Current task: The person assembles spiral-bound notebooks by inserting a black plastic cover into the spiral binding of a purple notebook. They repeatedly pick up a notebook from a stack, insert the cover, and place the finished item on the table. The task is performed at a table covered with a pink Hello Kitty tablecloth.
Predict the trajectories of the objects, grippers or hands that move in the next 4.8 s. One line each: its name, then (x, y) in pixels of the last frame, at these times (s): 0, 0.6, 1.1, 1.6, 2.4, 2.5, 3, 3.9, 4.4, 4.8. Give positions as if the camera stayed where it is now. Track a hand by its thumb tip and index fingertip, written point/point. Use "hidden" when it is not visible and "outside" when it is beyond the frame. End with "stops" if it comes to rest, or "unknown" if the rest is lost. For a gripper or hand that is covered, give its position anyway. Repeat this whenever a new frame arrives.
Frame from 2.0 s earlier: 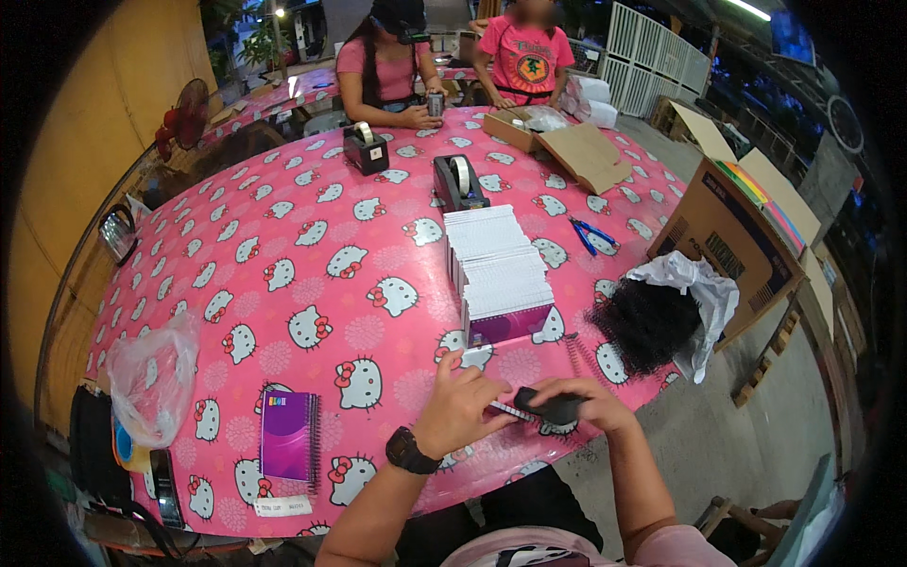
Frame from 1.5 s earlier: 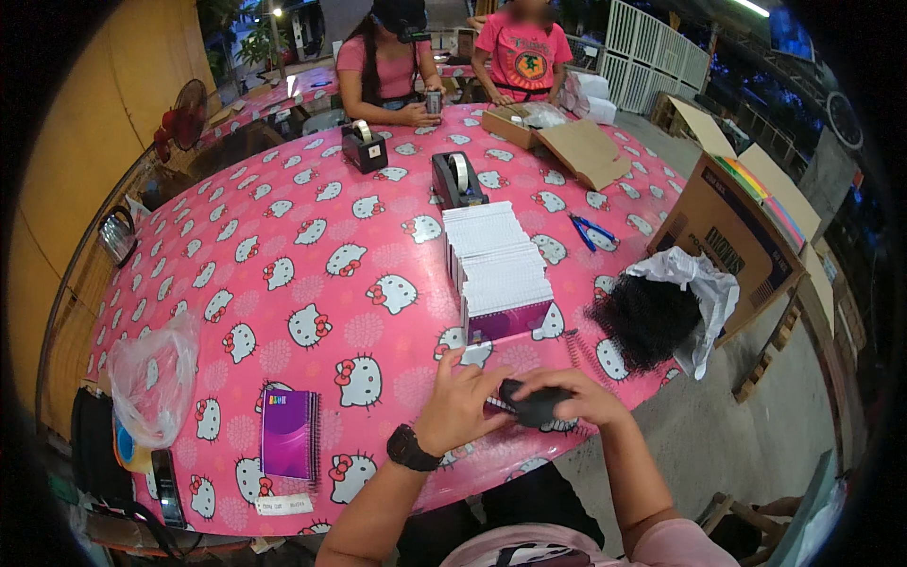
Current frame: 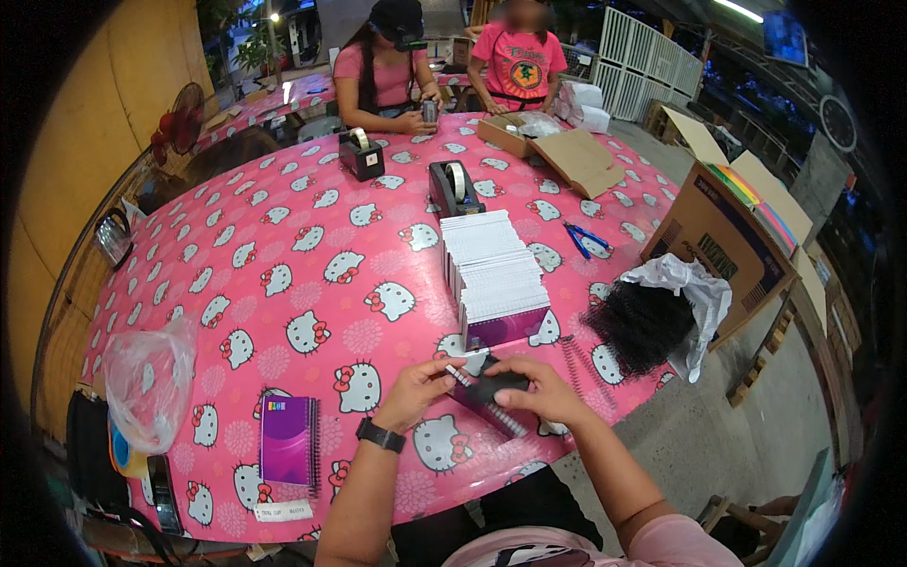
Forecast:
black curved rubber pad: (492, 386) (525, 288) stops
purple spiral notebook: (482, 404) (490, 408) (474, 402) (416, 400) (422, 404) (423, 404) (421, 404) (240, 420) (284, 434) (277, 433)
left hand: (456, 380)/(466, 362) (458, 378)/(469, 367) (441, 367)/(448, 357) (381, 353)/(383, 352) (390, 356)/(390, 353) (391, 356)/(391, 352) (391, 357)/(388, 352) (191, 446)/(193, 437) (258, 436)/(250, 435) (270, 429)/(242, 424)
right hand: (505, 398)/(489, 378) (514, 321)/(527, 284) (456, 376)/(458, 355) (394, 362)/(392, 355) (391, 355)/(398, 355) (391, 355)/(398, 356) (392, 348)/(400, 357) (415, 366)/(412, 362) (414, 370)/(410, 366) (412, 373)/(407, 369)

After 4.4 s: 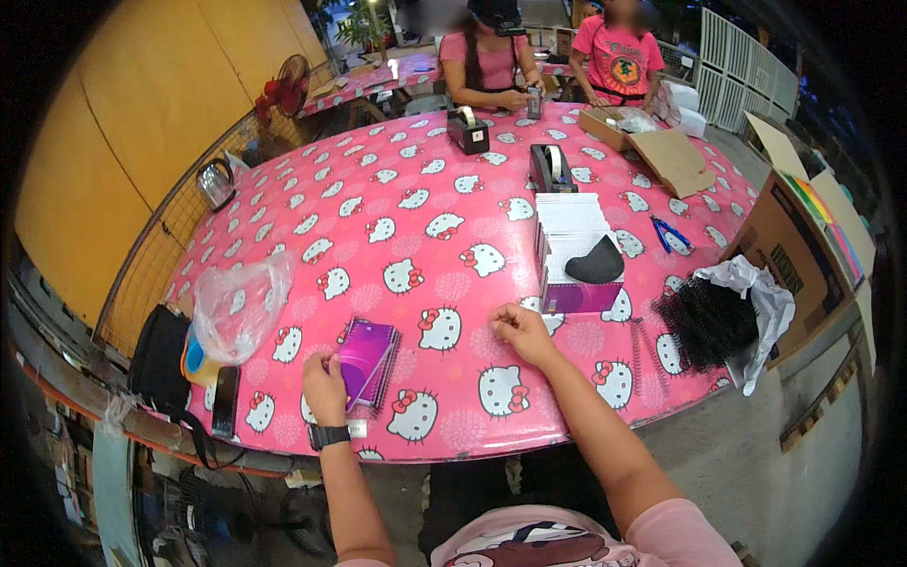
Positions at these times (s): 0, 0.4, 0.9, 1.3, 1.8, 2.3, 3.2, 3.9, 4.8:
black curved rubber pad: (597, 264) (597, 264) (597, 264) (590, 260) (581, 229) (581, 229) (581, 229) (581, 229) (576, 265)
purple spiral notebook: (582, 298) (582, 298) (582, 298) (582, 298) (582, 293) (573, 299) (540, 342) (531, 339) (526, 340)
black spiral coil: (636, 354) (636, 354) (636, 354) (636, 354) (636, 354) (637, 349) (606, 347) (585, 352) hidden
left hand: (336, 358)/(328, 357) (350, 353)/(324, 345) (382, 390)/(345, 328) (387, 364)/(347, 313) (584, 290)/(588, 279) (561, 298)/(568, 291) (554, 340)/(547, 334) (570, 363)/(578, 344) (573, 364)/(567, 352)
right hand: (493, 323)/(491, 320) (491, 325)/(487, 321) (508, 323)/(505, 312) (597, 288)/(592, 263) (627, 261)/(629, 253) (635, 344)/(639, 333) (591, 351)/(591, 336) (583, 357)/(574, 340) (575, 288)/(574, 257)

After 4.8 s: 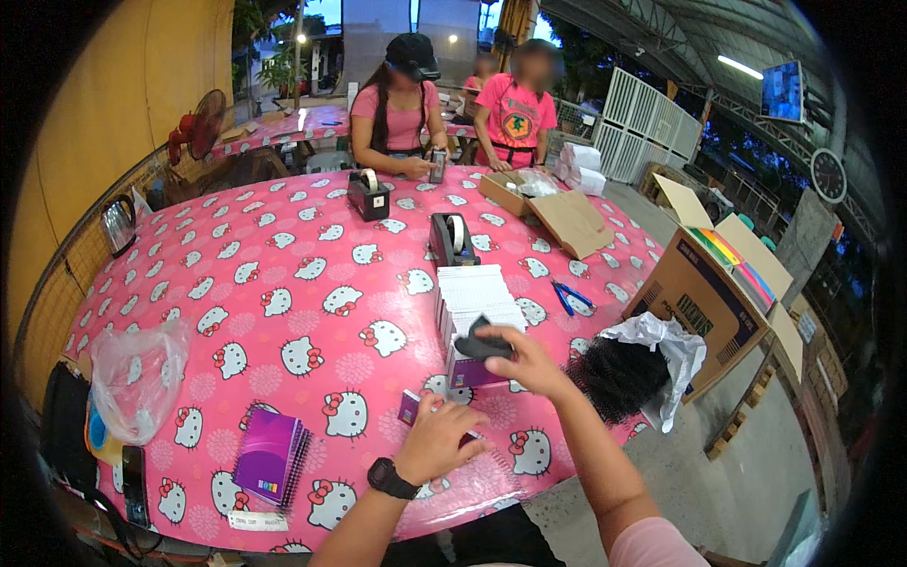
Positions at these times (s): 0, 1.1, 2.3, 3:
black curved rubber pad: (483, 343) (492, 431) (484, 413) (476, 410)
purple spiral notebook: (437, 421) (457, 432) (459, 436) (463, 443)
black spiral coil: hidden (477, 444) (468, 428) (470, 433)
left hand: (489, 441)/(481, 429) (472, 449)/(474, 401) (428, 414)/(432, 396) (428, 415)/(434, 399)
right hand: (485, 367)/(480, 334) (500, 442)/(489, 429) (483, 424)/(470, 409) (477, 419)/(466, 405)

